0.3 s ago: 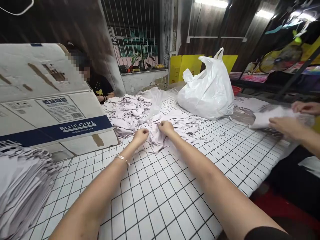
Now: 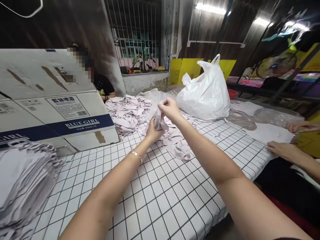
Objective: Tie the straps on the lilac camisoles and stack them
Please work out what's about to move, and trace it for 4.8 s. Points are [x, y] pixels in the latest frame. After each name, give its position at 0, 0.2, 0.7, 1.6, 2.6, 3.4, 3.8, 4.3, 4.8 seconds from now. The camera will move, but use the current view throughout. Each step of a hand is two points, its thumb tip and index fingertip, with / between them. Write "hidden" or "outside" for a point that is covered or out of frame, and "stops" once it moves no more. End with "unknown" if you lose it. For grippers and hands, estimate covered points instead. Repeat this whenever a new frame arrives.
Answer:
lilac camisole: [160, 121] [162, 131] [122, 212] [118, 158] [123, 196] [135, 171] [130, 230] [147, 214] [139, 219]
left hand: [163, 130]/[159, 120] [143, 134]/[143, 131] [100, 183]/[100, 180] [64, 148]/[66, 146] [98, 212]/[105, 202] [83, 209]/[88, 202] [105, 209]/[100, 220] [119, 161]/[116, 158] [118, 153]/[119, 144]
right hand: [160, 105]/[162, 106] [170, 104]/[174, 102] [150, 179]/[159, 178] [160, 148]/[157, 141] [140, 186]/[136, 176] [178, 164]/[178, 160] outside/[149, 207] outside/[128, 234] [137, 184]/[133, 183]

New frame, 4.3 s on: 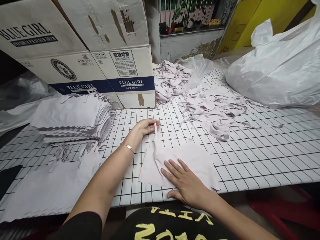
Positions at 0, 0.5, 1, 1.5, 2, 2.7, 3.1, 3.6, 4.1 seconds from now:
lilac camisole: [176, 165] [173, 165] [172, 166] [168, 166] [169, 169] [170, 169] [168, 168] [165, 171] [162, 170]
left hand: [156, 123]/[153, 120] [161, 114]/[161, 107] [154, 136]/[151, 126] [160, 157]/[158, 153] [163, 156]/[163, 159] [163, 157]/[162, 160] [159, 156]/[157, 157] [147, 165]/[146, 157] [204, 207]/[208, 180]
right hand: [167, 197]/[160, 171] [175, 141]/[169, 141] [164, 130]/[166, 131] [167, 137]/[170, 137] [165, 152]/[167, 152] [166, 153]/[168, 154] [164, 151]/[165, 151] [197, 153]/[198, 152] [184, 114]/[187, 111]

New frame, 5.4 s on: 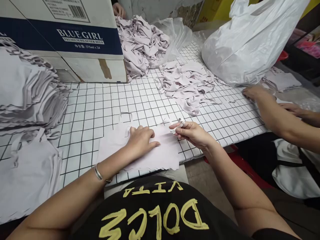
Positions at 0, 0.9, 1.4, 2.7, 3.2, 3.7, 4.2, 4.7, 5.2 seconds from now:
lilac camisole: [140, 149] [136, 152] [137, 153] [138, 153] [135, 157] hidden outside hidden hidden
left hand: [160, 141]/[153, 138] [157, 141]/[155, 143] [158, 142]/[155, 144] [156, 143]/[153, 141] [101, 158]/[91, 162] unknown
right hand: [174, 130]/[171, 128] [162, 139]/[162, 134] [161, 141]/[160, 138] [161, 135]/[166, 132] [171, 149]/[179, 150] outside [19, 201]/[27, 184] unknown

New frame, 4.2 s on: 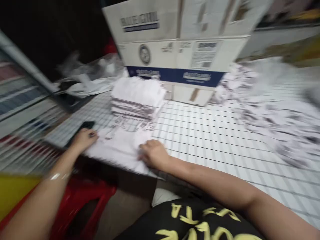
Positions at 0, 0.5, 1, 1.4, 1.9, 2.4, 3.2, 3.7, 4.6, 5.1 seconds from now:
lilac camisole: [120, 147] hidden hidden hidden hidden [79, 201] stops
lilac camisole: hidden hidden [266, 124] [259, 125] [249, 135] [215, 196] [198, 170] [264, 186] [246, 204] [274, 219]

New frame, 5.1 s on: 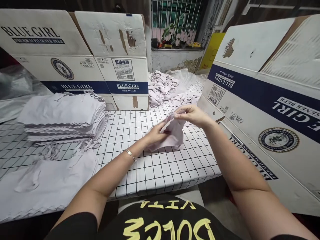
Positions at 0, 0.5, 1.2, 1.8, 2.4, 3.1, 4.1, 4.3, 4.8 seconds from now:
lilac camisole: [170, 135] [163, 104] [158, 155] [157, 157] [157, 157] [154, 154] [157, 155] stops
right hand: [175, 118]/[174, 116] [190, 93]/[192, 92] [191, 166]/[185, 164] [138, 185]/[131, 164] unknown

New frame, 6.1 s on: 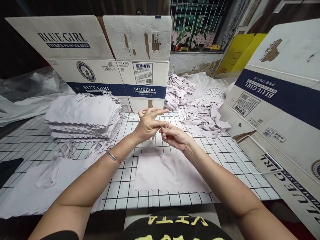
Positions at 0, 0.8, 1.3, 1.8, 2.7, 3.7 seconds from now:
left hand: [163, 124]/[169, 125] [159, 163]/[156, 159] [159, 161]/[157, 162] [158, 162]/[157, 164] [158, 161]/[155, 165] [203, 206]/[208, 181]
right hand: [162, 130]/[163, 127] [171, 131]/[175, 130] [161, 155]/[165, 150] [159, 159]/[164, 154] [157, 159]/[161, 155] [183, 127]/[184, 127]

